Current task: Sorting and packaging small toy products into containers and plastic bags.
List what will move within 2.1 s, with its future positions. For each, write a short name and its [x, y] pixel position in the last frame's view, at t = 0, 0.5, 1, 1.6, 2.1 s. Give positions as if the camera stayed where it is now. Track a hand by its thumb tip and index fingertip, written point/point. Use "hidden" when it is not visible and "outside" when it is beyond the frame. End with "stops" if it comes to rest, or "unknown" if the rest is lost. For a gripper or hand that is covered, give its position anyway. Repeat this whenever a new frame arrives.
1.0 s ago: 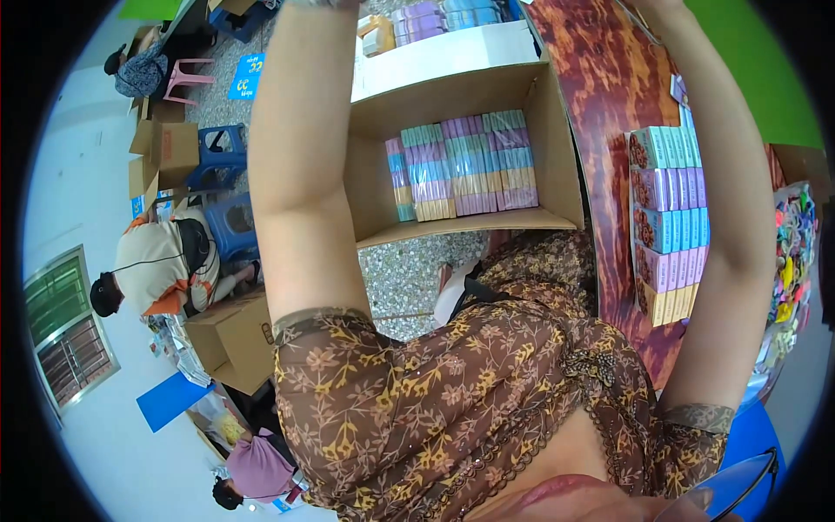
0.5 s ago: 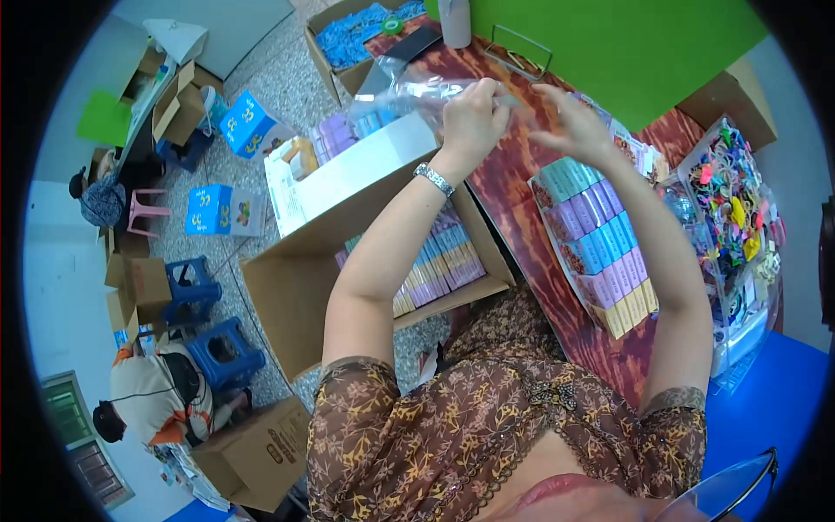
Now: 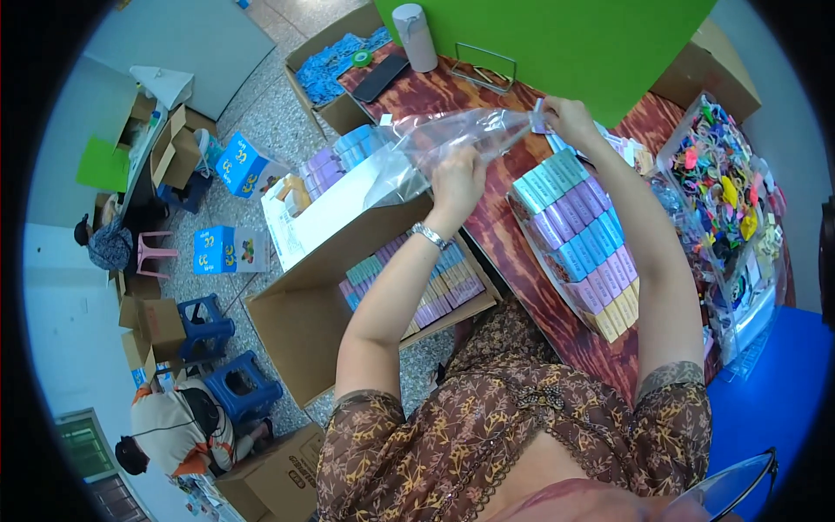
clear plastic bag: [441, 146] [456, 164] stops
stack of pastel toy boxes: [581, 241] [581, 241] [587, 243] [564, 258] [564, 263]
left hand: [485, 164]/[476, 161] [500, 196]/[499, 201] [495, 190]/[496, 193] [488, 199]/[489, 200] [495, 198]/[495, 199]
right hand: [543, 113]/[543, 110] [582, 157]/[577, 159] [579, 178]/[568, 159] [569, 176]/[563, 158] [570, 178]/[569, 150]

